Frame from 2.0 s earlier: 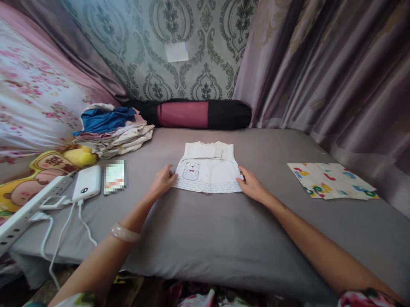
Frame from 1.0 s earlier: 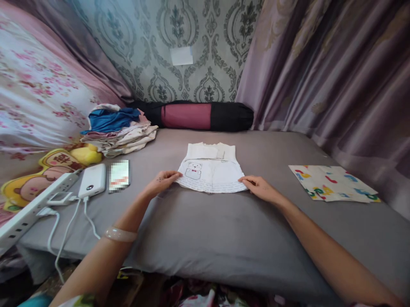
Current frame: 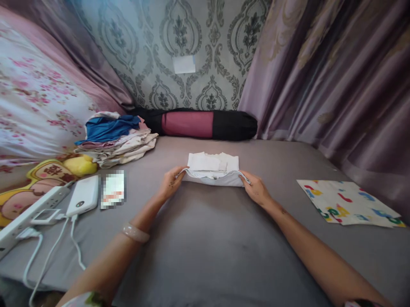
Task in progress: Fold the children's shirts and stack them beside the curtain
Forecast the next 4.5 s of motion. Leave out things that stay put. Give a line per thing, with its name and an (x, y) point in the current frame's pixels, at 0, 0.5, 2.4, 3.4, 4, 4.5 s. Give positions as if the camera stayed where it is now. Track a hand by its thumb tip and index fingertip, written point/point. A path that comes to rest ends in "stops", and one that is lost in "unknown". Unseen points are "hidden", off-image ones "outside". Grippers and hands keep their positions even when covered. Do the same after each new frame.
left hand: (185, 171)/(189, 169) (191, 156)/(195, 154) (189, 170)/(183, 173) (211, 162)/(212, 158) (205, 161)/(203, 156) (197, 162)/(194, 156)
right hand: (240, 177)/(234, 172) (238, 161)/(234, 155) (245, 176)/(245, 178) (212, 163)/(211, 156) (217, 163)/(218, 156) (227, 164)/(230, 158)

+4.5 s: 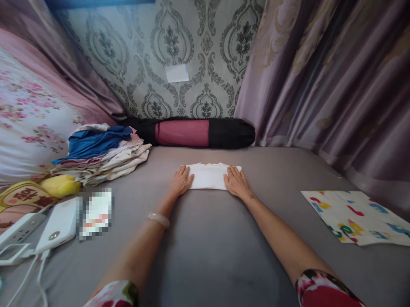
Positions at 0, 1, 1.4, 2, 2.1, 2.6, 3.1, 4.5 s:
left hand: (192, 175)/(189, 168) (201, 175)/(197, 169) (201, 174)/(198, 169) (207, 175)/(204, 169) (207, 175)/(205, 169) (209, 174)/(210, 169) (187, 177)/(189, 173) (176, 177)/(179, 173)
right hand: (225, 176)/(228, 168) (221, 175)/(223, 168) (221, 174)/(223, 168) (215, 174)/(216, 168) (215, 174)/(216, 168) (211, 174)/(209, 168) (210, 173)/(208, 167) (194, 174)/(197, 167)

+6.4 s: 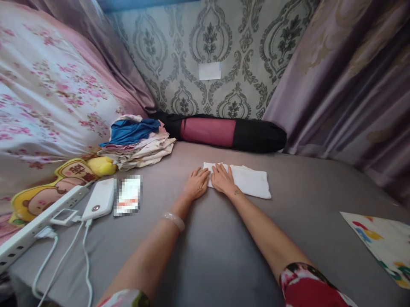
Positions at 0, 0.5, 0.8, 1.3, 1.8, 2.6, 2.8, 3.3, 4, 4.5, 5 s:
left hand: (208, 178)/(211, 172) (210, 181)/(212, 174) (210, 181)/(212, 175) (210, 181)/(212, 174) (210, 181)/(212, 175) (210, 181)/(212, 175) (210, 181)/(212, 175) (210, 182)/(212, 175) (216, 168)/(216, 167) unknown
right hand: (213, 174)/(213, 167) (215, 175)/(214, 168) (228, 175)/(227, 167) (230, 177)/(229, 170) (240, 177)/(240, 171) (248, 178)/(248, 173) (249, 180)/(250, 173) (251, 180)/(252, 173) (257, 175)/(256, 177) (257, 177)/(254, 175) (258, 176)/(255, 171)

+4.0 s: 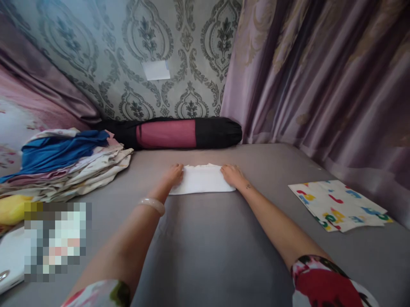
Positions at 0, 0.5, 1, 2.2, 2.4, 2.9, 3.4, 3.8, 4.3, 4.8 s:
white children's shirt with bear print: (203, 179) (201, 180) (201, 179) (205, 195) (203, 203) (204, 205) (207, 201) stops
right hand: (222, 170)/(222, 171) (223, 171)/(220, 170) (223, 170)/(220, 166) (239, 193)/(232, 192) (240, 207)/(231, 204) (243, 216)/(232, 212) (235, 201)/(230, 205) (207, 195)/(205, 182) (205, 198)/(203, 185) (202, 195)/(198, 185)

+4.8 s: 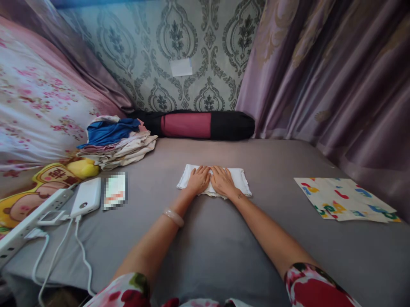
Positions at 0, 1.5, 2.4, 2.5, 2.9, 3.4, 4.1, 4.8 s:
left hand: (209, 174)/(210, 168) (201, 174)/(200, 168) (189, 176)/(190, 169) (189, 176)/(190, 170) (186, 175)/(189, 170) (186, 175)/(188, 170) (187, 176)/(187, 170) (183, 174)/(186, 169)
right hand: (212, 175)/(210, 168) (222, 176)/(225, 168) (230, 177)/(233, 169) (231, 177)/(234, 169) (223, 176)/(226, 168) (218, 177)/(221, 169) (205, 176)/(208, 168) (196, 176)/(200, 167)

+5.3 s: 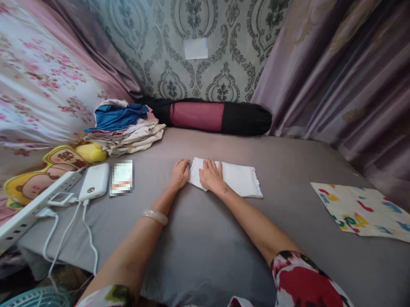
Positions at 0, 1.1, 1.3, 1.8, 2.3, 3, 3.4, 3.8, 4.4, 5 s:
left hand: (187, 166)/(192, 162) (187, 165)/(191, 161) (191, 166)/(194, 161) (201, 175)/(202, 166) (201, 176)/(202, 167) (201, 176)/(202, 167) (201, 176)/(202, 167) (195, 167)/(192, 162) (198, 169)/(193, 169) unknown
right hand: (200, 169)/(204, 161) (190, 168)/(193, 159) (197, 166)/(198, 158) (205, 170)/(206, 163) (216, 170)/(221, 162) (231, 174)/(235, 165) (235, 176)/(238, 168) (258, 171)/(255, 171) (250, 177)/(250, 181) (252, 181)/(254, 183)

